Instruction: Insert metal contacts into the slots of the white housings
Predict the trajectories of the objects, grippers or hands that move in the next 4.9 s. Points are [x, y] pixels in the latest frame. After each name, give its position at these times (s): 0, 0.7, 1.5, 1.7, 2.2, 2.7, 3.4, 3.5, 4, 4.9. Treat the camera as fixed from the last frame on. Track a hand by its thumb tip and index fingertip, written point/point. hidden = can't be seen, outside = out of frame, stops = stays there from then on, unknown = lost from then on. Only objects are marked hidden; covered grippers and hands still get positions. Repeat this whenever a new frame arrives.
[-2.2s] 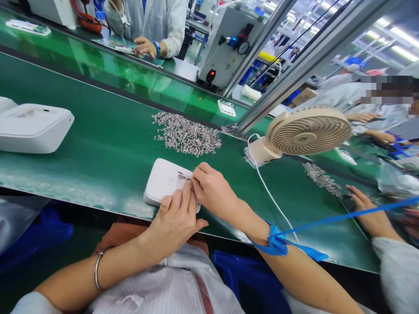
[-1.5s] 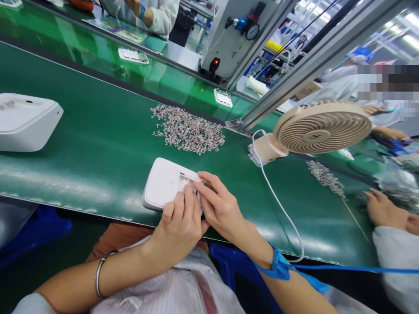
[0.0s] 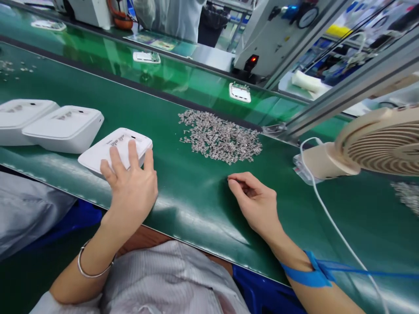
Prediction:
white plastic housing: [115, 152] [107, 142] stops
left hand: [150, 168]/[151, 148] [237, 267]/[260, 252] [243, 210]/[229, 206] [242, 212]/[229, 208] [233, 196]/[230, 182] [237, 179]/[234, 177] [246, 171]/[220, 180] [247, 174]/[221, 180] [240, 181]/[230, 183] [249, 171]/[218, 176]
right hand: [231, 180]/[227, 181] [245, 167]/[237, 172] [244, 166]/[238, 163] [241, 167]/[235, 162] [252, 162]/[249, 158] [255, 160]/[250, 165] [230, 176]/[228, 176] [231, 176]/[228, 169] [229, 179]/[223, 170] [233, 177]/[232, 185]

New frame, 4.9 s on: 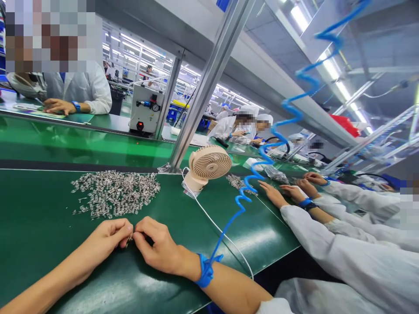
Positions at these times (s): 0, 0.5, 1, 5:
left hand: [140, 227]/[123, 244] [135, 220]/[134, 228] [133, 219]/[133, 225] unknown
right hand: [136, 236]/[137, 245] [141, 230]/[140, 239] [130, 256]/[130, 261] [131, 237]/[134, 236]

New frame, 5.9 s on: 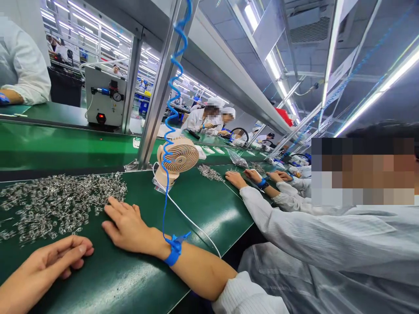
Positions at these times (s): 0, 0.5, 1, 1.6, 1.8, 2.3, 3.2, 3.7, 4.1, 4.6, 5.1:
right hand: [102, 226]/[101, 211] [115, 220]/[111, 209] [115, 202]/[114, 189] [106, 204]/[103, 192] [110, 201]/[107, 196] [117, 198]/[114, 194] [133, 187]/[129, 184] [140, 187]/[138, 189] [142, 191]/[142, 195] [131, 199]/[126, 195] [84, 261]/[61, 254]

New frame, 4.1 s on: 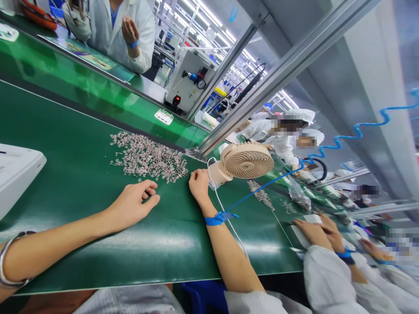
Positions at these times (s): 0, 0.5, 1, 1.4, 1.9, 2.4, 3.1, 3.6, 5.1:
white plastic housing: hidden hidden [255, 217] [255, 217] [255, 217] [255, 217] [242, 214] [267, 209] [155, 236]
left hand: [160, 194]/[159, 191] [161, 195]/[158, 194] [163, 192]/[157, 200] [162, 189]/[157, 191] [159, 186]/[154, 186] [161, 186]/[156, 185] [164, 187]/[157, 185] [165, 197]/[160, 187] [174, 259]/[171, 229]
right hand: [194, 173]/[193, 176] [188, 175]/[183, 169] [160, 201]/[152, 188] [158, 198]/[148, 196] [158, 197]/[148, 196] [160, 192]/[154, 196] [230, 216]/[225, 216] [272, 208]/[274, 208] [184, 224]/[176, 231]

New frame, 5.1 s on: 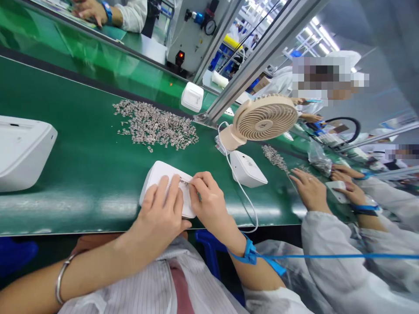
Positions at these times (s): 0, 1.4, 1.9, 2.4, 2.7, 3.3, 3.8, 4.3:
white plastic housing: [168, 190] [152, 188] [59, 157] [66, 159] stops
white plastic housing: [248, 169] hidden [187, 194] [153, 196] [180, 196] [168, 194] stops
left hand: [187, 212]/[182, 189] [166, 204]/[164, 180] [127, 164]/[111, 146] [137, 212]/[135, 204] [188, 249]/[186, 211] [189, 225]/[189, 203] [191, 222]/[193, 199] [191, 224]/[194, 199]

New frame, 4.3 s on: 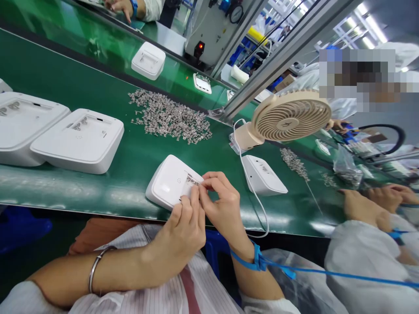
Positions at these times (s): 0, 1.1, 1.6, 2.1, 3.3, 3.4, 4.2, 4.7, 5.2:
white plastic housing: [25, 127] [25, 127] [25, 127] outside outside stops
white plastic housing: [80, 140] [80, 140] [80, 140] [17, 109] [6, 109] stops
white plastic housing: [174, 184] [171, 184] [139, 173] [71, 137] [75, 138] stops
white plastic housing: [263, 176] [263, 176] [261, 173] [252, 184] [165, 172] [165, 172] [158, 173] stops
left hand: [196, 218]/[202, 194] [194, 213]/[196, 190] [166, 180]/[164, 161] [129, 138]/[124, 109] [186, 185]/[175, 170] [185, 186]/[176, 172] [183, 190]/[173, 177] [187, 195]/[181, 175] [187, 193]/[181, 174]
right hand: [204, 184]/[200, 190] [200, 182]/[193, 185] [246, 173]/[274, 166] [247, 197]/[266, 177] [204, 149]/[205, 147] [203, 149]/[201, 146] [190, 156]/[187, 162] [182, 162]/[176, 167] [188, 167]/[180, 168]

